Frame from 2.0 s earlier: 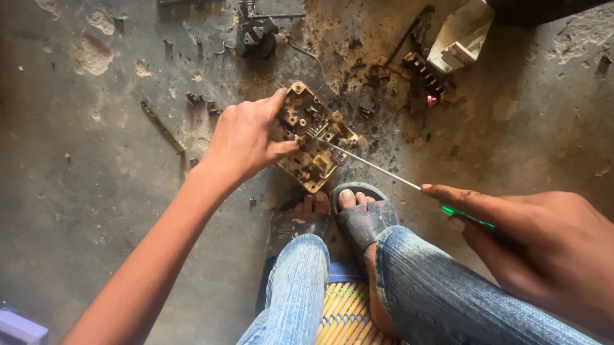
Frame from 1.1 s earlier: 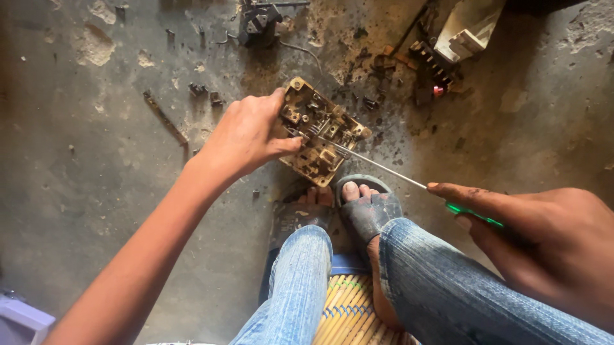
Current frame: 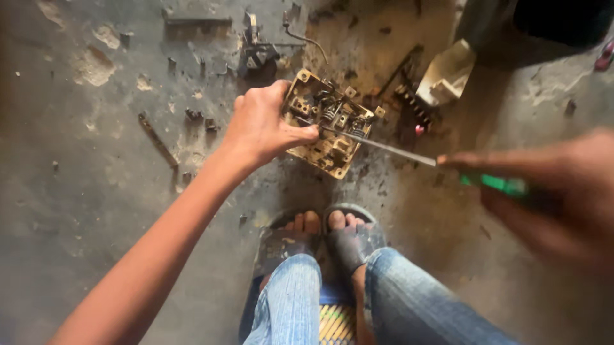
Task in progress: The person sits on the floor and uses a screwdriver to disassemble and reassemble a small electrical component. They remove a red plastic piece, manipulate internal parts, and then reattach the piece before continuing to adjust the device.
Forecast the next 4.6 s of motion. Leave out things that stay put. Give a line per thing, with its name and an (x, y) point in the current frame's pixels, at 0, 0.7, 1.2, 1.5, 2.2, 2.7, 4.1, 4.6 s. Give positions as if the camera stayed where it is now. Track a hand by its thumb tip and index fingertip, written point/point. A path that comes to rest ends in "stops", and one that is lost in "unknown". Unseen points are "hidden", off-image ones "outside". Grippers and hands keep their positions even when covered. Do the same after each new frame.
green-handled screwdriver: (449, 169) (433, 63) (443, 79) (433, 87) (428, 80) (432, 78) (432, 85) (443, 66)
beige electrical switch assembly: (328, 125) (331, 114) (331, 117) (334, 112) (334, 114) (333, 114) stops
left hand: (315, 131)/(289, 103) (322, 118)/(287, 92) (321, 120)/(301, 94) (324, 116)/(298, 89) (324, 119)/(302, 82) (321, 117)/(302, 80) (321, 118)/(299, 87) (321, 117)/(300, 80)
right hand: (473, 188)/(446, 156) outside/(555, 60) outside/(545, 75) (507, 67)/(535, 83) (468, 91)/(490, 51) (461, 84)/(474, 35) (463, 90)/(480, 47) (475, 57)/(466, 34)

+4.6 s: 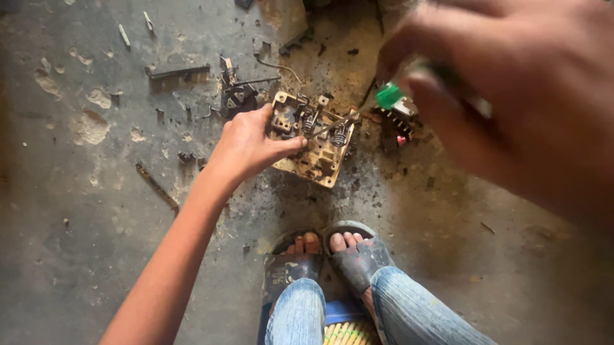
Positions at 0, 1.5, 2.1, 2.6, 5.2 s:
green-handled screwdriver: (385, 98) (387, 111) (390, 114) (386, 113) (367, 106)
left hand: (302, 143)/(279, 110) (301, 144)/(277, 117) (302, 143)/(279, 119) (301, 143)/(278, 118) (321, 131)/(290, 106)
right hand: (408, 88)/(400, 67) (409, 98)/(419, 92) (413, 102)/(427, 101) (402, 93)/(423, 95) (342, 89)/(350, 53)

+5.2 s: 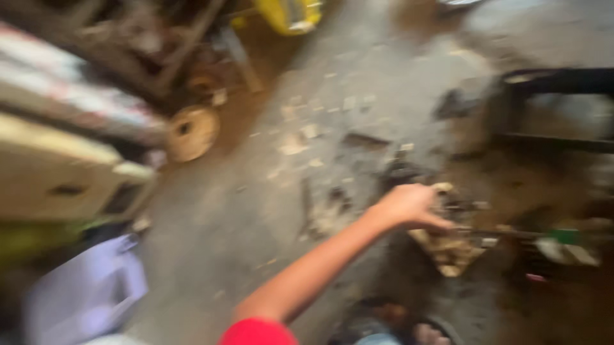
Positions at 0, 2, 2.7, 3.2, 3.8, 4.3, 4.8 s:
green-handled screwdriver: (551, 237) (543, 243) (541, 235) (528, 229) (529, 235) stops
beige electrical switch assembly: (449, 232) (457, 243) stops
left hand: (461, 234)/(437, 198) (407, 214)/(405, 205) (501, 241)/(515, 231) (501, 236)/(515, 229) (512, 241)/(515, 230) (508, 239)/(518, 233) (508, 241)/(511, 235)
right hand: (533, 212)/(549, 188) (586, 252)/(590, 241) (551, 238)/(584, 210) (558, 258)/(591, 213) (562, 246)/(613, 246) (562, 247)/(594, 214) (557, 239)/(600, 217)

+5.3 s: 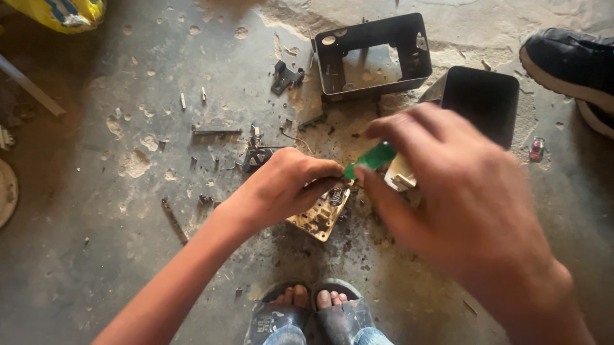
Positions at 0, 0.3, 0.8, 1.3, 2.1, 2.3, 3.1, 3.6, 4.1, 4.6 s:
green-handled screwdriver: (355, 170) (351, 167) (223, 136) (243, 168) (282, 175) (280, 170) (272, 181) (272, 183) (277, 188) (288, 194)
beige electrical switch assembly: (320, 207) (320, 207) (320, 207) (311, 198) (321, 199) (322, 197) (322, 198) (322, 198) (326, 200) (327, 211)
left hand: (337, 187)/(344, 178) (347, 182)/(339, 172) (228, 154)/(236, 168) (275, 184)/(263, 185) (299, 201)/(284, 181) (317, 199)/(288, 175) (283, 204)/(277, 190) (283, 205)/(280, 190) (288, 209)/(283, 195) (293, 212)/(286, 199)
right hand: (364, 173)/(374, 138) (373, 170)/(387, 165) (362, 243)/(363, 236) (363, 190)/(350, 199) (355, 192)/(354, 185) (357, 198)/(355, 187) (353, 221)/(353, 200) (351, 224)/(352, 202) (356, 220)/(355, 203) (354, 246)/(356, 215)

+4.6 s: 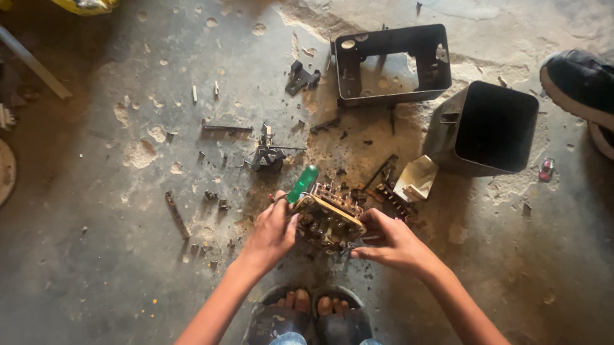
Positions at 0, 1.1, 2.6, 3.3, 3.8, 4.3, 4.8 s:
green-handled screwdriver: (292, 198) (297, 197) (302, 181) stops
left hand: (295, 217)/(289, 203) (298, 215)/(292, 196) (336, 205)/(288, 178) (334, 201)/(290, 183) (335, 201)/(292, 186) (333, 202)/(285, 179) (334, 202)/(290, 181)
right hand: (354, 256)/(358, 224) (362, 245)/(367, 210) (373, 210)/(367, 246) (366, 234)/(368, 226) (354, 243)/(357, 213) (347, 237)/(355, 222) (351, 226)/(344, 237)

